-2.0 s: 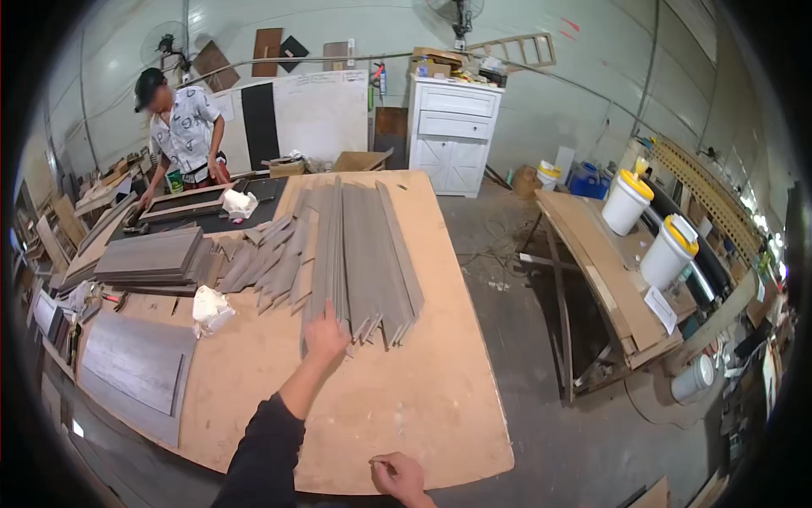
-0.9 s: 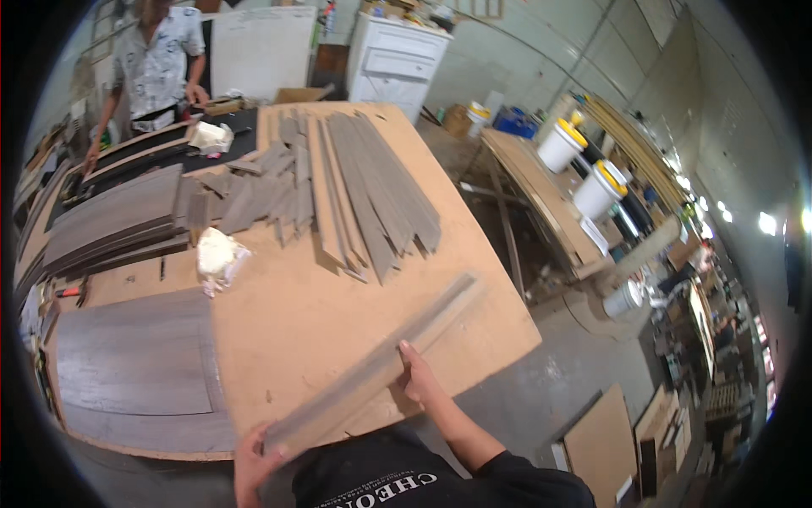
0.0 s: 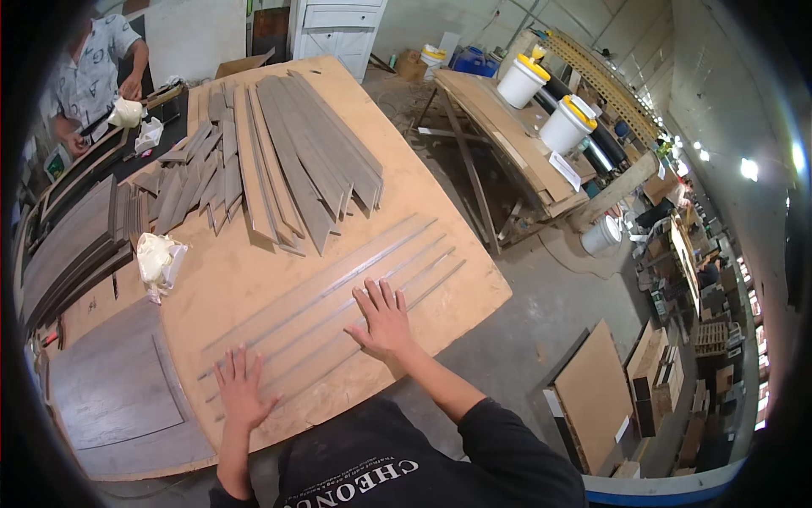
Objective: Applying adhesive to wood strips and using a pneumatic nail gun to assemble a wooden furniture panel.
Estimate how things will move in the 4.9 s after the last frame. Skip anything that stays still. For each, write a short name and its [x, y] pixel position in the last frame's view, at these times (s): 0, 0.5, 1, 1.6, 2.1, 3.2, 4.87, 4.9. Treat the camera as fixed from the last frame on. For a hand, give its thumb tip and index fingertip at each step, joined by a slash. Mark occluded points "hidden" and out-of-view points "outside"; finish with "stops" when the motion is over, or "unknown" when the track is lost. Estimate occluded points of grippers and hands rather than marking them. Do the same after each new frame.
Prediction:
bunch of short mitered wood strips: hidden hidden hidden hidden [192, 168] [202, 168] [245, 262] [244, 262]
left hand: [280, 399]/[256, 357] [298, 407]/[262, 363] [318, 394]/[292, 360] [276, 230]/[260, 222] [315, 194]/[286, 182] [196, 201]/[191, 163] [252, 297]/[237, 267] [249, 297]/[232, 268]
right hand: [349, 328]/[358, 289] [353, 335]/[363, 296] [328, 309]/[329, 275] [350, 219]/[370, 190] [367, 189]/[386, 177] [371, 194]/[383, 180] [282, 293]/[264, 268] [279, 294]/[261, 270]

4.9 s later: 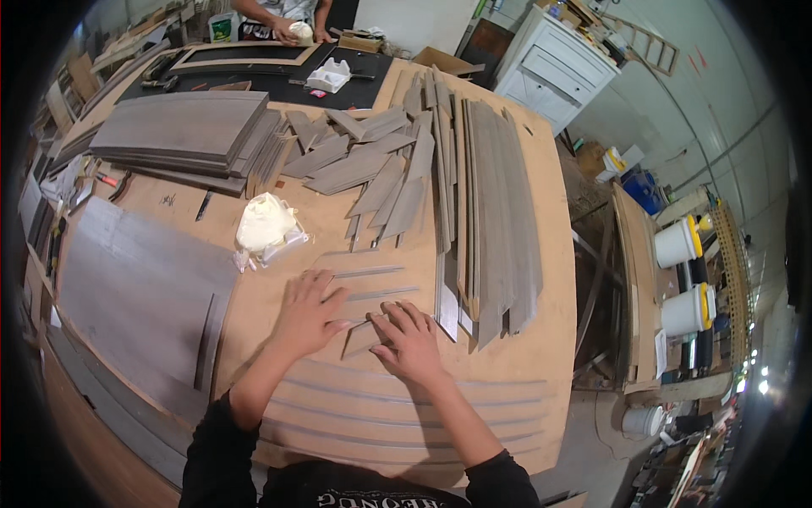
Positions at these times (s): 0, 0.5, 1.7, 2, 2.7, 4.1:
plastic bag of white glue: [264, 222] [264, 222] [255, 213] [267, 213] [371, 367] [380, 351]
left hand: [343, 327]/[345, 289] [345, 322]/[331, 274] [238, 212]/[226, 208] [251, 196]/[244, 201] [309, 387]/[300, 348] [358, 351]/[346, 302]
right hand: [376, 349]/[376, 317] [360, 308]/[384, 260] [488, 463]/[487, 421] outside/[480, 427] [376, 376]/[336, 336] [407, 359]/[409, 352]

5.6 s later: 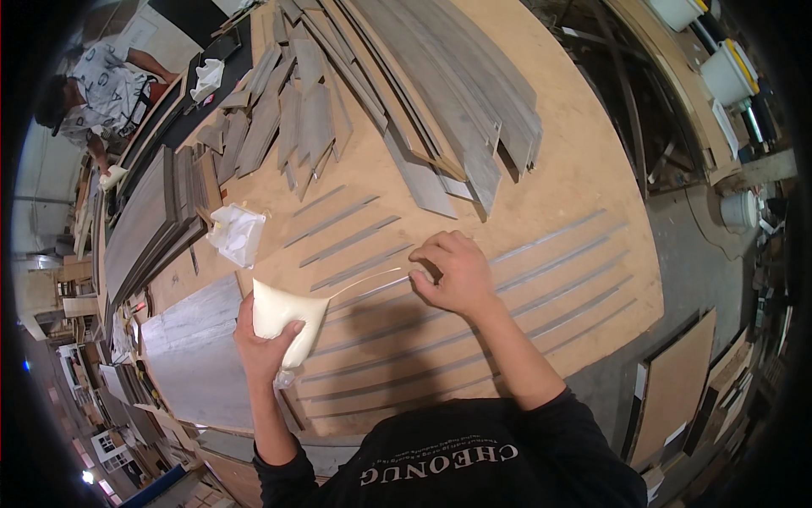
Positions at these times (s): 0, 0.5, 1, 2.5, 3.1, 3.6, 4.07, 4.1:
plastic bag of white glue: [288, 321] [283, 326] [339, 258] [282, 292] [334, 228] [309, 246] [278, 265] [277, 266]
left hand: [300, 323]/[265, 289] [296, 326]/[260, 293] [353, 263]/[319, 223] [298, 294]/[259, 259] [347, 229]/[311, 186] [323, 242]/[293, 210] [288, 260]/[262, 233] [287, 261]/[261, 234]
right hand: [418, 272]/[419, 260] [423, 269]/[422, 246] [420, 268]/[420, 235] stops

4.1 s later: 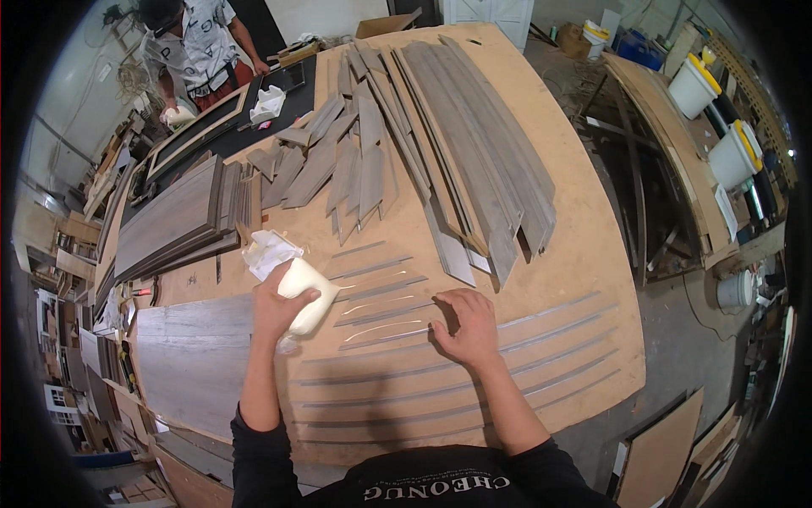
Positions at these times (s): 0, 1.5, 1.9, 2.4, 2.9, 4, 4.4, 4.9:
plastic bag of white glue: [307, 296] [318, 260] [297, 268] [301, 268] [329, 261] [282, 351] [362, 381] [401, 409]
left hand: [318, 293]/[298, 264] [325, 258]/[311, 229] [308, 265]/[292, 236] [312, 267]/[287, 230] [342, 263]/[323, 221] [239, 342]/[281, 314] [320, 363]/[373, 346] [363, 391]/[411, 382]
right hand: [438, 322]/[442, 297] [437, 322]/[443, 296] [437, 322]/[443, 296] [437, 322]/[443, 296] [436, 323]/[442, 296] [514, 320]/[523, 301] [553, 392]/[565, 380] [575, 405]/[584, 392]

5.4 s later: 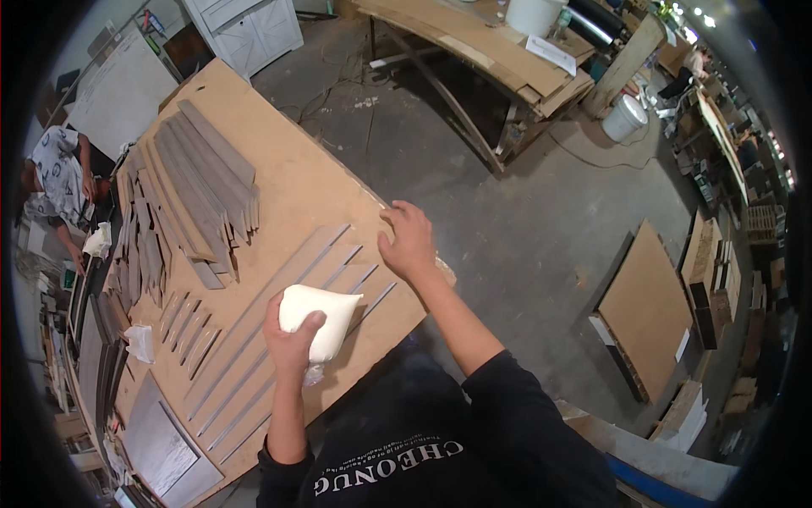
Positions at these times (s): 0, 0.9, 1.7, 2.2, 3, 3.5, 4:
plastic bag of white glue: [317, 321] [327, 318] [304, 346] [280, 375] [244, 421] [229, 443] [217, 458]
left hand: [318, 312]/[295, 289] [335, 312]/[310, 291] [315, 343]/[284, 320] [290, 374]/[261, 352] [253, 419]/[225, 405] [236, 440]/[210, 429] [218, 454]/[198, 447]
right hand: [383, 232]/[385, 213] [376, 238]/[378, 218] [381, 235]/[388, 208] [386, 231]/[393, 205] [395, 223]/[402, 198] [401, 220]/[411, 195] [404, 216]/[412, 191]

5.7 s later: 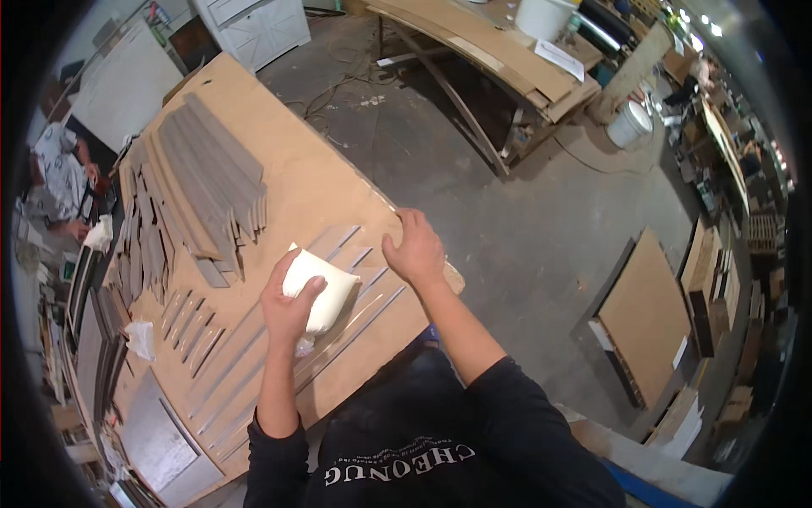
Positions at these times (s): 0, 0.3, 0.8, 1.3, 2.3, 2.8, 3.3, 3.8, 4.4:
plastic bag of white glue: [320, 290] [325, 285] [309, 298] [283, 329] [227, 398] [208, 430] [196, 443] [193, 452] [184, 425]
left hand: [319, 279]/[300, 253] [328, 274]/[309, 251] [313, 287]/[293, 267] [286, 321]/[265, 304] [228, 389]/[212, 381] [205, 419]/[192, 416] [189, 430]/[179, 430] [184, 436]/[176, 438] [177, 417]/[159, 405]
right hand: [391, 238]/[404, 213] [387, 239]/[400, 216] [387, 239]/[400, 215] [389, 237]/[403, 213] [398, 232]/[410, 207] [401, 228]/[412, 204] [404, 227]/[415, 202] [404, 227]/[414, 202] [400, 232]/[413, 206]

